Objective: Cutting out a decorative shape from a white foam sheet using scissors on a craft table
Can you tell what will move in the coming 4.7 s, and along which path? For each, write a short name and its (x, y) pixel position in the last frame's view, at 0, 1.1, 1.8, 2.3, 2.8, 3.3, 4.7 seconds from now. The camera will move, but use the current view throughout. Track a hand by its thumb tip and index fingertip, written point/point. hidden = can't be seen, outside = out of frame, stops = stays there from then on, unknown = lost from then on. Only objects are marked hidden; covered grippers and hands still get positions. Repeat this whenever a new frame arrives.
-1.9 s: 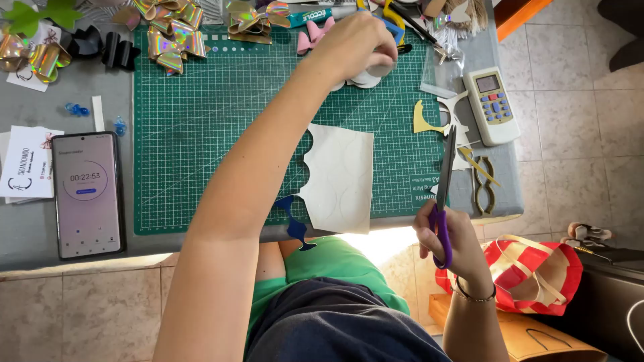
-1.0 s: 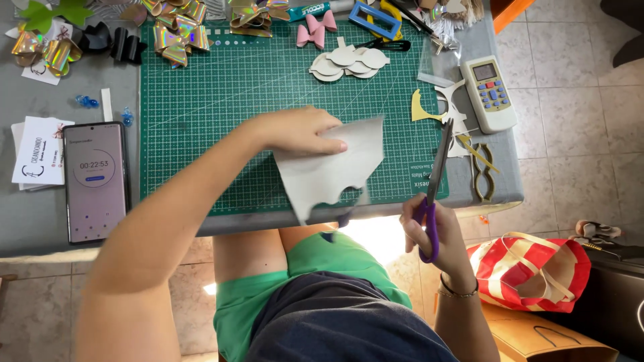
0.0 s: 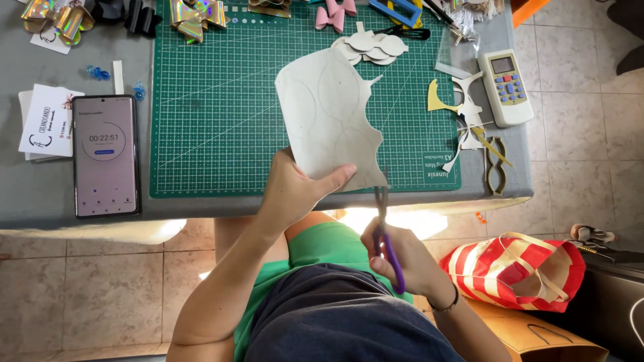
purple-handled scissors: (383, 229) (372, 213) (371, 211) (372, 209) (375, 206) stops
white foam sheet with traced outlines: (328, 119) (320, 111) (320, 111) (320, 109) (318, 119) (308, 131) (309, 128)
left hand: (354, 175)/(331, 161) (350, 165)/(321, 154) (350, 166)/(320, 153) (351, 167)/(321, 153) (357, 172)/(330, 158) (366, 173)/(346, 176) (355, 179)/(327, 159)
right hand: (365, 266)/(367, 253) (350, 253)/(362, 234) (351, 252)/(364, 236) (350, 248)/(366, 239) (350, 251)/(358, 234) (352, 248)/(343, 230) (361, 246)/(354, 234)

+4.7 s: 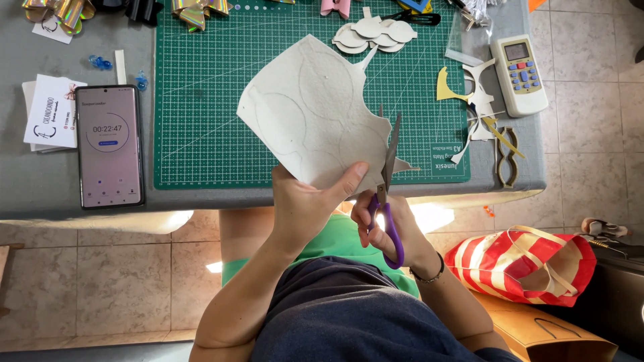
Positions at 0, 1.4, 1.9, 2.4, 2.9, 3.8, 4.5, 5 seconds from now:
purple-handled scissors: (383, 194) (391, 197) (393, 197) (392, 198) (394, 198) (398, 201) (402, 201) (400, 190)
white foam sheet with traced outlines: (317, 116) (330, 114) (342, 117) (352, 121) (361, 124) (374, 134) (379, 135) (363, 145)
left hand: (364, 169)/(334, 149) (366, 174)/(331, 150) (363, 181)/(333, 155) (365, 180)/(334, 148) (369, 183)/(340, 127) (368, 180)/(354, 102) (366, 181)/(361, 105) (373, 167)/(348, 184)
right hand: (369, 237)/(361, 225) (377, 248)/(378, 235) (380, 247)/(379, 230) (380, 251)/(380, 233) (385, 250)/(389, 234) (399, 249)/(395, 233) (399, 248)/(408, 234) (378, 244)/(385, 234)

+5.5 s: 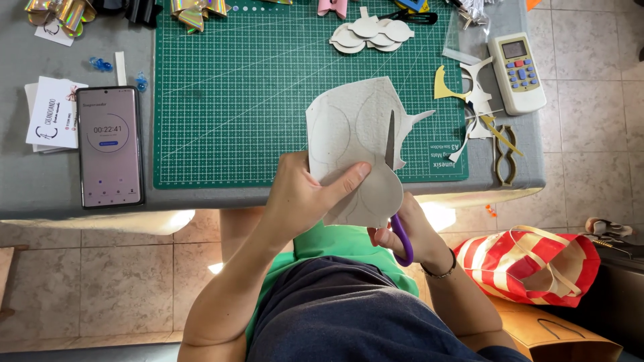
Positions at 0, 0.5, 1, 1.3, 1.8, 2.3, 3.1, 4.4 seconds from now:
purple-handled scissors: (393, 189) (391, 189) (394, 187) (403, 182) (400, 170) (393, 165) (392, 168) (396, 178)
white foam sheet with traced outlines: (356, 151) (354, 150) (358, 145) (369, 155) (370, 165) (364, 164) (359, 160) (357, 160)
left hand: (366, 170)/(321, 192) (369, 172)/(340, 191) (374, 133)/(358, 136) (386, 145)/(368, 134) (379, 155)/(369, 137) (377, 151)/(364, 130) (375, 153)/(361, 127) (378, 155)/(367, 149)
right hand: (370, 241)/(373, 238) (365, 234)/(375, 241) (363, 227)/(378, 234) (368, 229)/(375, 231) (367, 223)/(374, 223) (392, 247)/(396, 242) (369, 218)/(373, 209) (372, 210)/(381, 208)

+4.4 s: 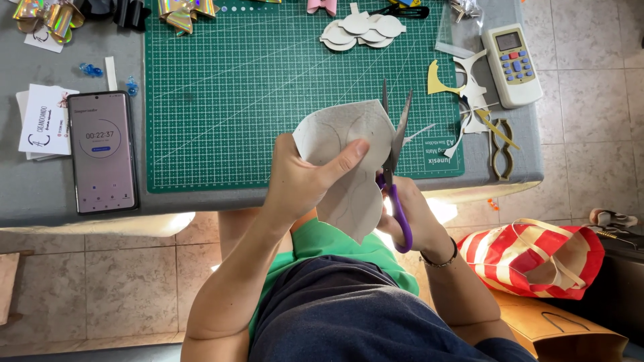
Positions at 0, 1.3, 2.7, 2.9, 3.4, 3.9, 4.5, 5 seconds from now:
white foam sheet with traced outlines: (348, 161) (341, 157) (346, 165) (347, 167) (347, 167) (360, 175) (359, 172) (322, 162)
left hand: (369, 156)/(358, 150) (362, 149)/(342, 164) (363, 160)/(353, 168) (367, 163)/(355, 172) (360, 163)/(347, 171) (384, 161)/(370, 167) (381, 158)/(368, 167) (335, 152)/(320, 155)
right hand: (367, 210)/(376, 207) (372, 219)/(380, 215) (384, 223)/(398, 220) (386, 224)/(397, 214) (388, 220)/(400, 215) (374, 217)/(376, 210) (372, 209)/(384, 211) (386, 223)/(400, 208)

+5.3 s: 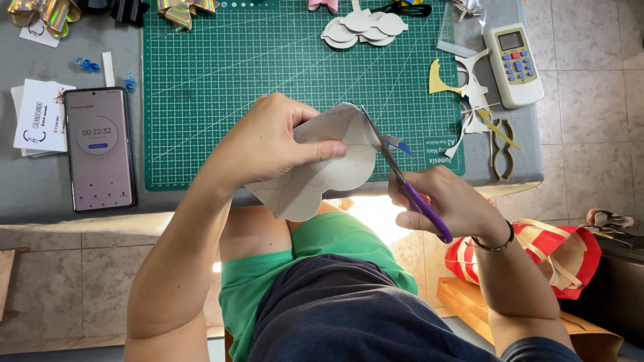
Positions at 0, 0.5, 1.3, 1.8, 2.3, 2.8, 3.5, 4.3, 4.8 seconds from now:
purple-handled scissors: (399, 177) (401, 177) (385, 172) (387, 175) stops
white foam sheet with traced outlines: (320, 161) (311, 164) (339, 65) (363, 72) (364, 71) (365, 70) (347, 92) (351, 84) (352, 88)
left hand: (335, 151)/(320, 153) (326, 112)/(345, 120) (369, 126)/(357, 119) (373, 137)/(359, 92) (373, 137)/(358, 98) (374, 141)/(362, 99) (368, 149)/(357, 126) (368, 142)/(349, 117) (361, 145)/(340, 108)
right hand: (390, 222)/(406, 209) (389, 220)/(406, 214) (354, 208)/(367, 205) (371, 219)/(382, 207) (371, 217)/(384, 205) (370, 216)/(387, 208) (369, 224)/(367, 211) (364, 226)/(363, 208) (364, 225)/(369, 218)

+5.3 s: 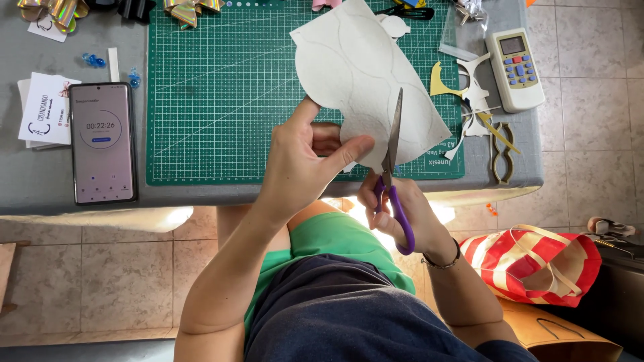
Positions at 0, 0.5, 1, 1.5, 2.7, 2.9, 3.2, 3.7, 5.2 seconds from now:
white foam sheet with traced outlines: (368, 85) (371, 88) (377, 96) (377, 101) (387, 108) (389, 109) (395, 111) (401, 113) (371, 128)
left hand: (370, 142)/(337, 91) (367, 146)/(342, 100) (371, 148)/(356, 96) (369, 148)/(357, 106) (368, 150)/(360, 102) (367, 150)/(361, 101) (369, 143)/(362, 76) (370, 150)/(366, 85) (372, 152)/(359, 107)
right hand: (370, 225)/(369, 208) (373, 223)/(384, 220) (374, 217)/(382, 213) (379, 222)/(391, 219) (377, 219)/(379, 216) (379, 222)/(385, 219) (382, 222)/(392, 220) (386, 225)/(393, 214) (376, 225)/(387, 221)

